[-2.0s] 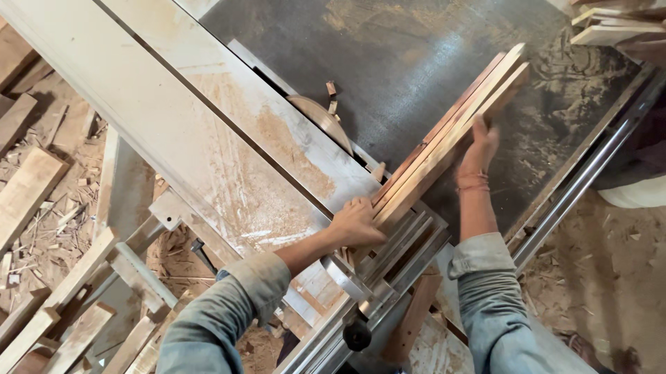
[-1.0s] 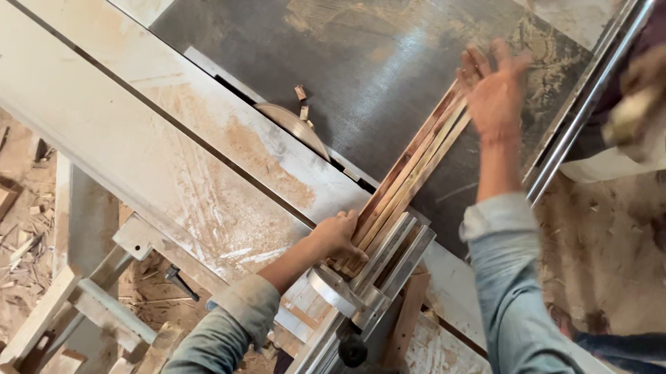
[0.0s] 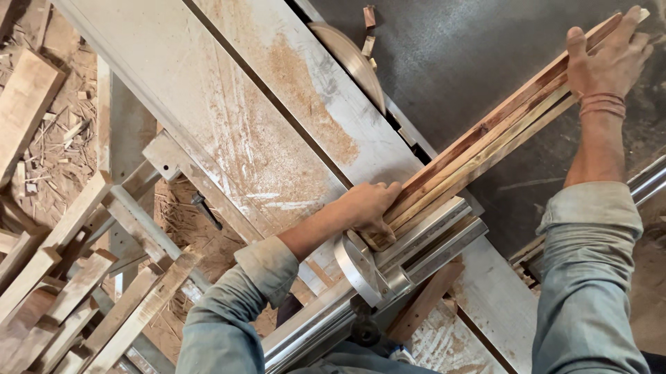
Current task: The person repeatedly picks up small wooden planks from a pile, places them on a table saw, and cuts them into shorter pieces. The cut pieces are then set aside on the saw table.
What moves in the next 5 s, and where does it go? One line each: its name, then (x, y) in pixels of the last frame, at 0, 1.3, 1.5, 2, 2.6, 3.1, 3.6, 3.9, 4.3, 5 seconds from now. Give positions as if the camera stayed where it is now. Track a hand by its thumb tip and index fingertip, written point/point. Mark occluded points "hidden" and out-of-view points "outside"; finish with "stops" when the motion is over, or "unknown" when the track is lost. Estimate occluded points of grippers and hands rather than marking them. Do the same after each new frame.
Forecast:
bundle of long wooden planks: (489, 137) (491, 160) (494, 161) (572, 97) (616, 160) (597, 117) (597, 117) (597, 117) (597, 117) (575, 99)
bundle of short wooden planks: hidden hidden hidden (414, 201) (411, 203) (409, 206) (405, 228) (538, 197) outside outside
sliding saw table with metal fence: (260, 130) (265, 131) (260, 130) (260, 128) (269, 141) stops
left hand: (393, 243)/(392, 195) (393, 239)/(382, 202) (393, 239)/(382, 203) (392, 238)/(382, 202) (390, 239)/(378, 203) (401, 230)/(386, 198) (367, 232)/(386, 207) (366, 224)/(391, 207) (364, 221)/(388, 209) (362, 223)/(383, 213)
right hand: (576, 38)/(642, 0) (565, 96)/(544, 73) (567, 100)/(549, 78) (601, 128)/(621, 92) (651, 140)/(649, 106) (468, 187)/(464, 175) (406, 210)/(436, 185) (582, 181)/(601, 172) outside (576, 33)/outside

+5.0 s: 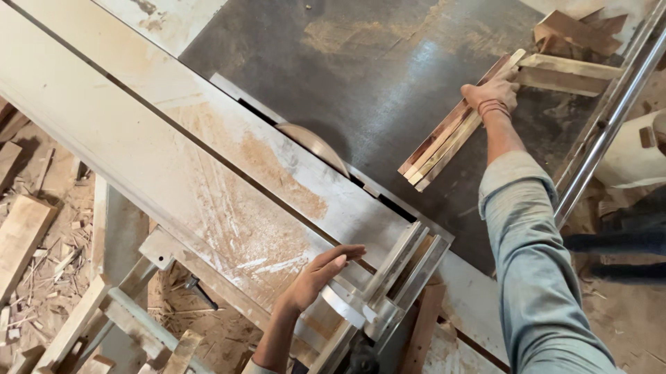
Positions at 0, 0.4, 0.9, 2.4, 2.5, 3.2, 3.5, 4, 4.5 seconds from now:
bundle of long wooden planks: (458, 125) (415, 169) (403, 200) (398, 216) (398, 216) (436, 179) (500, 173) (558, 212) (528, 214)
left hand: (342, 258)/(360, 248) (338, 260)/(354, 246) (378, 244)/(365, 235) (375, 265)/(355, 250) (376, 265)/(356, 250) (374, 259)/(357, 243) stops
right hand: (463, 87)/(526, 65) (432, 124)/(493, 99) (430, 136)/(451, 122) (455, 169)/(425, 151) (455, 170)/(427, 152) (461, 169)/(442, 144) (506, 186)/(517, 156) (567, 208)/(541, 203) (530, 225)/(532, 215)

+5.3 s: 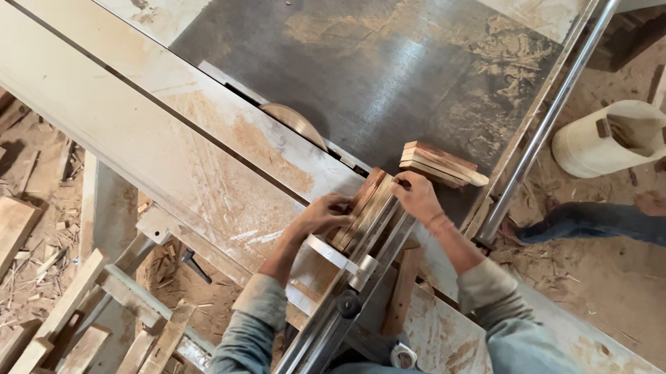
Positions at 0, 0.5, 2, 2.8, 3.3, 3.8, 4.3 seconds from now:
bundle of long wooden planks: (441, 165) (441, 165) (441, 165) (445, 179) (483, 207) (516, 222) (508, 210)
bundle of short wooden planks: (364, 210) (396, 175) hidden hidden hidden hidden hidden
single short pale plank: hidden hidden (374, 208) (375, 223) (376, 222) (376, 221) (388, 228)
sliding saw table with metal fence: (237, 179) (237, 179) (237, 179) (241, 186) (245, 186) (246, 184) (253, 191)
left hand: (354, 219)/(354, 200) (322, 208)/(335, 199) (344, 221)/(353, 222) (361, 248)/(350, 253) (360, 249)/(348, 254) (362, 244)/(351, 249) (374, 253)/(365, 245)
right hand: (389, 184)/(393, 178) (411, 156)/(415, 150) (405, 179)/(391, 172) (456, 200)/(470, 170) (486, 237)/(511, 206) (510, 251)/(540, 222) (507, 237)/(529, 214)

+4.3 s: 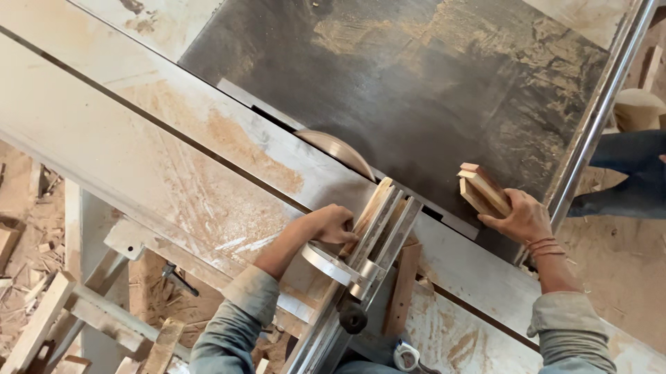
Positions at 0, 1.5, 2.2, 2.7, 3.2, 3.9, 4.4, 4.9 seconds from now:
sliding saw table with metal fence: (227, 185) (271, 193) stops
left hand: (356, 240)/(346, 232) outside unknown

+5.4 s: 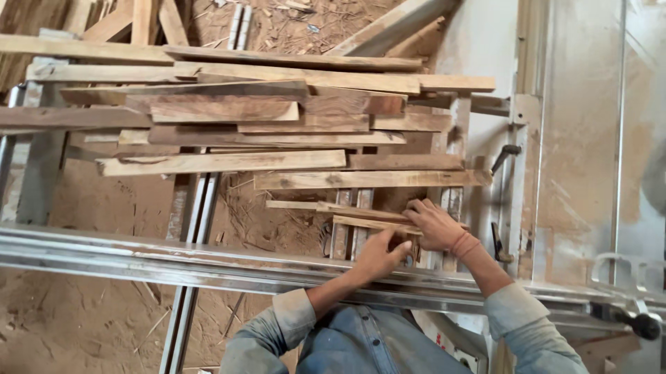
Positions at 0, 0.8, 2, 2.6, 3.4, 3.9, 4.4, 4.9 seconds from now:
pair of short wooden planks: (373, 219) (350, 213) (384, 220) (384, 220) (384, 220) (384, 220) (398, 230) hidden
stack of reddish wooden planks: (224, 110) (217, 109) (302, 128) (303, 131) (342, 169) (403, 210) (401, 217) (429, 218)
left hand: (405, 243)/(400, 235) (383, 228)/(385, 211) (278, 128)/(247, 122) (274, 141)/(233, 107) (304, 178)/(305, 162) (374, 219)/(367, 200) (360, 241)/(371, 193) (397, 235)/(393, 200)
right hand: (411, 235)/(401, 210) (287, 143)/(282, 106) (338, 137)/(367, 106) (339, 142)/(355, 114) (389, 175)/(388, 151) (457, 220)/(466, 198) (449, 210)/(440, 205) (601, 277)/(647, 282)

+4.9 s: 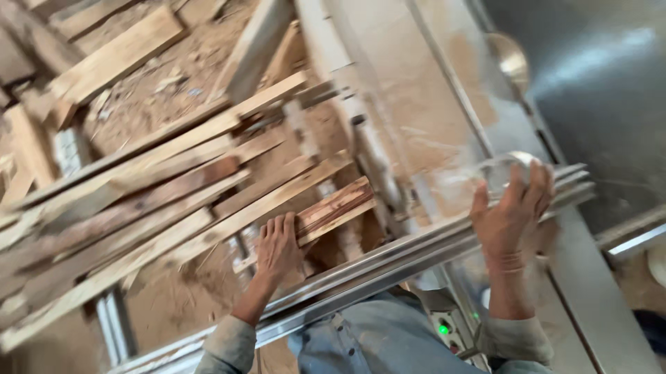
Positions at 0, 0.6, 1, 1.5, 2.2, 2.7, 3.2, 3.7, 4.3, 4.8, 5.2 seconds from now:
stack of reddish wooden planks: (323, 214) (493, 165) (511, 178) (521, 173) (496, 128) (483, 94) (487, 93) (485, 147) (531, 124) (625, 129) (555, 146)
curved metal flip stop: (510, 168) (545, 213) (574, 194) (469, 90) (469, 90) (469, 90) (469, 90) (507, 141) (536, 173) stops
sliding saw table with metal fence: (437, 119) (437, 119) (437, 119) (437, 119) (419, 46) (406, 5) (409, 4) (427, 55) (472, 67) stops
left hand: (314, 241)/(291, 214) (463, 189)/(465, 157) (466, 191)/(466, 180) (462, 207)/(466, 172) (454, 151)/(446, 131) (437, 120)/(430, 97) (434, 128)/(430, 97) (429, 178)/(432, 140) (486, 106)/(530, 78) (567, 175)/(565, 102) (519, 176)/(506, 147)
right hand: (477, 186)/(510, 170) (542, 275)/(539, 254) (548, 269)/(536, 242) (499, 189)/(497, 172) (446, 155)/(454, 138) (429, 106)/(444, 104) (442, 106)/(448, 105) (493, 178)/(502, 159) (519, 153)/(562, 122) (634, 135)/(626, 104) (608, 129)/(603, 117)

